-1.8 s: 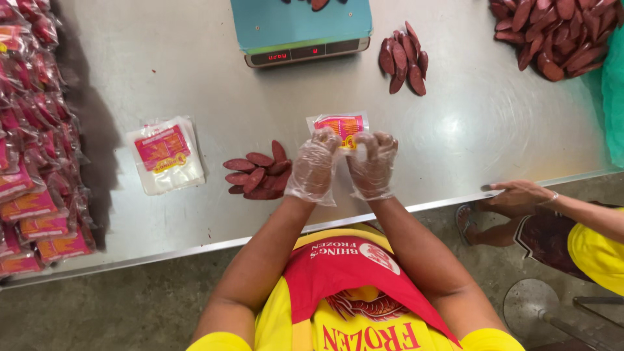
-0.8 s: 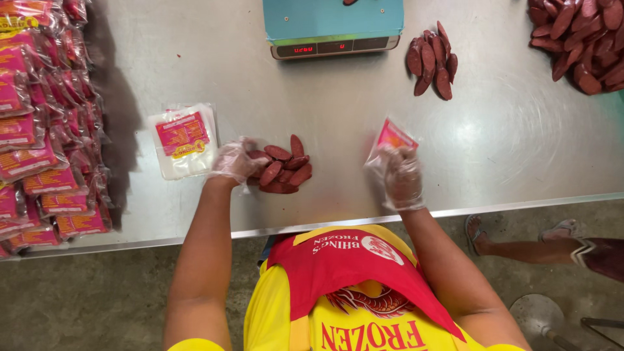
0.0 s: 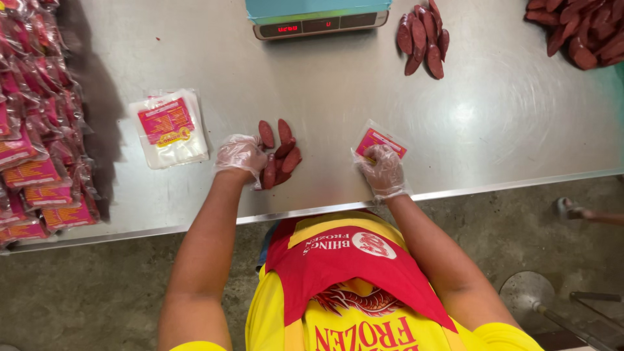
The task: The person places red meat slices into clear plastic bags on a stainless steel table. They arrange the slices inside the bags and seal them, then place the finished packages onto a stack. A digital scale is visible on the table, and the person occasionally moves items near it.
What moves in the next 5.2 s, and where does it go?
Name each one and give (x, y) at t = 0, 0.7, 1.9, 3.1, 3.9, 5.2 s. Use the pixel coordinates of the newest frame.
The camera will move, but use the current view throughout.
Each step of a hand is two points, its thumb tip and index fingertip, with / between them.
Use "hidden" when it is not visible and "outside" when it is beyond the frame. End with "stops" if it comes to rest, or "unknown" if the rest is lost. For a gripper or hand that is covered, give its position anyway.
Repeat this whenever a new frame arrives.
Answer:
red meat slice: hidden hidden (281, 158) (352, 180) hidden hidden
red meat slice: (269, 172) (269, 172) (269, 172) (269, 172) (269, 172) (360, 186)
left hand: (266, 155)/(260, 147) (252, 155)/(255, 152) (340, 150)/(338, 148) (345, 193)/(348, 189) (335, 180)/(335, 169) (351, 192)/(351, 183)
right hand: (357, 156)/(365, 154) (359, 156)/(359, 146) (354, 161)/(348, 145) (366, 160)/(360, 139) (364, 164)/(360, 144) (373, 164)/(372, 143)

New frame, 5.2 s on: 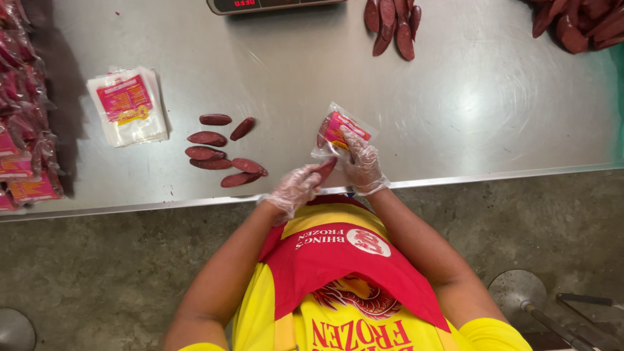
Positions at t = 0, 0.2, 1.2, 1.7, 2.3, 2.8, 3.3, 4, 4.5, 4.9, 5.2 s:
clear plastic bag with pink label: (342, 136) (343, 135) (329, 136) (324, 134) (322, 143) (334, 132) (332, 149) (326, 130) (344, 130) stops
red meat slice: (211, 164) (211, 164) (205, 162) (263, 167) hidden hidden hidden hidden hidden hidden hidden
red meat slice: (243, 128) (243, 128) (243, 128) (243, 128) (243, 128) (243, 128) (243, 128) (255, 113) (306, 170) (324, 162) hidden
left hand: (322, 177)/(325, 168) (328, 170)/(325, 163) (211, 173)/(210, 156) (275, 172)/(276, 171) (322, 170)/(317, 175) (312, 145)/(321, 136) (323, 190)/(328, 185) (255, 149)/(252, 121) (294, 173)/(291, 167) (321, 164)/(315, 163) (331, 151)/(331, 147)
right hand: (341, 148)/(337, 124) (349, 157)/(342, 133) (342, 139)/(334, 138) (341, 138)/(325, 130) (315, 124)/(304, 114) (310, 157)/(296, 149) (321, 116)/(307, 116) (318, 145)/(328, 125) (333, 149)/(333, 131) (339, 154)/(337, 134) (338, 158)/(337, 145)

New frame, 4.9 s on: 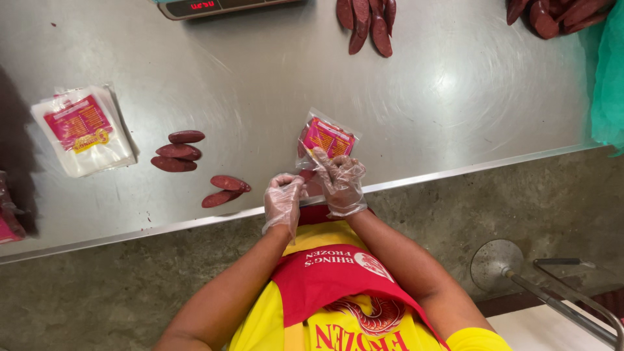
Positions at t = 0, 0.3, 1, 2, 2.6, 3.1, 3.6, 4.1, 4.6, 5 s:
clear plastic bag with pink label: (327, 141) (326, 143) (321, 139) (328, 143) (328, 145) (326, 146) (316, 147) (310, 142) stops
red meat slice: (179, 151) (179, 151) (179, 151) (179, 151) (179, 151) (179, 151) (220, 162) (261, 184) hidden hidden
left hand: (302, 179)/(296, 178) (311, 163)/(311, 159) (193, 139)/(193, 128) (306, 173)/(303, 174) (306, 158)/(304, 147) (218, 171)/(228, 147) (220, 167)/(218, 159) (255, 172)/(250, 171) (312, 167)/(310, 160) (280, 183)/(294, 170)
right hand: (320, 170)/(317, 150) (320, 173)/(317, 161) (313, 173)/(311, 149) (311, 170)/(305, 153) (312, 172)/(306, 160) (316, 172)/(305, 155) (320, 166)/(313, 132) (311, 172)/(312, 151) (315, 175)/(310, 157) (310, 170)/(306, 155)

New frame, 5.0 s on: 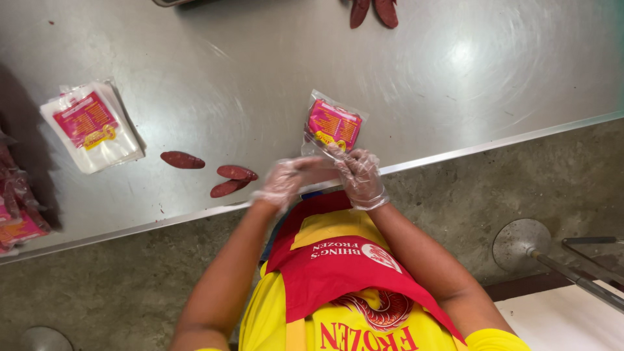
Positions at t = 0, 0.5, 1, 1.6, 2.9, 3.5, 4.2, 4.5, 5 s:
red meat slice: (182, 160) (182, 160) (182, 160) (182, 160) (182, 160) (196, 168) (296, 161) (303, 158) (318, 167)
red meat slice: (228, 187) (250, 180) hidden hidden hidden hidden hidden hidden hidden
left hand: (304, 175)/(317, 161) (251, 194)/(249, 179) (330, 158)/(331, 144) (273, 162)/(276, 153) (344, 161)/(339, 153) (187, 176)/(198, 158) (293, 174)/(287, 166) (302, 171)/(294, 162) (319, 173)/(324, 164)
right hand: (335, 161)/(330, 145) (337, 155)/(336, 131) (339, 155)/(335, 137) (335, 160)/(338, 135) (339, 158)/(334, 141) (335, 155)/(339, 138) (323, 152)/(324, 139) (327, 157)/(327, 135) (327, 165)/(321, 146)

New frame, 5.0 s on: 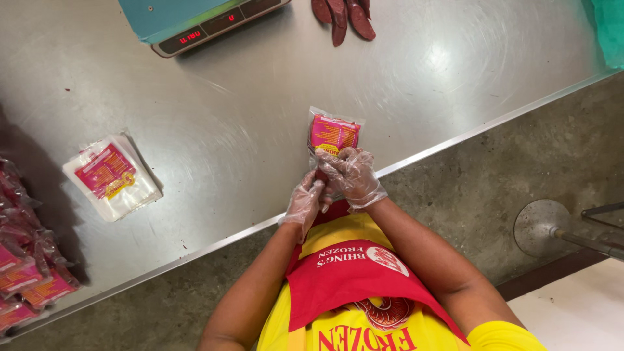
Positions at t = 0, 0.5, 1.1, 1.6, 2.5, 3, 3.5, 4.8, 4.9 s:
clear plastic bag with pink label: (333, 137) (335, 139) (336, 144) (343, 148) (394, 143) (391, 123) (377, 124) (375, 128) (377, 130)
left hand: (322, 182)/(325, 174) (319, 157)/(324, 158) (319, 157)/(318, 136) (330, 154)/(328, 147) (384, 143)/(377, 102) (362, 101)/(376, 109) (366, 130)/(372, 122) (360, 125)/(359, 123) (366, 126)/(362, 126)
right hand: (327, 172)/(319, 155) (331, 174)/(320, 158) (346, 174)/(343, 144) (358, 141)/(354, 128) (396, 109)/(370, 118) (420, 110)/(401, 104) (383, 123)/(382, 117) (377, 133)/(372, 106) (375, 142)/(366, 114)

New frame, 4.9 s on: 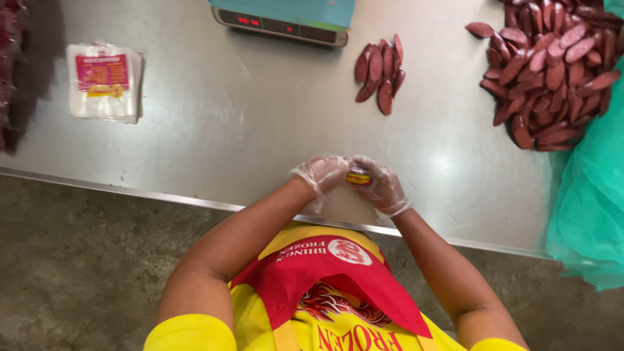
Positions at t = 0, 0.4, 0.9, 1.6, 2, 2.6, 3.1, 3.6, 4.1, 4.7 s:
clear plastic bag with pink label: (358, 176) (307, 191) (183, 144) outside outside hidden hidden hidden hidden hidden
bunch of red meat slices: (380, 73) (380, 73) (380, 73) (380, 73) (380, 73) (380, 73) (380, 73) (396, 62) (389, 77) (278, 135)
left hand: (350, 169)/(347, 167) (305, 199)/(304, 181) (175, 140)/(186, 142) outside outside outside (261, 44)/(267, 46) (384, 82)/(382, 54) (388, 76)/(392, 75) (289, 155)/(292, 142)
right hand: (351, 185)/(356, 158) (308, 189)/(309, 175) (208, 112)/(207, 116) (166, 111)/(165, 97) (170, 114)/(169, 98) (169, 119)/(167, 100) (195, 106)/(191, 93) (375, 113)/(415, 95) (382, 72)/(397, 47) (279, 151)/(282, 126)

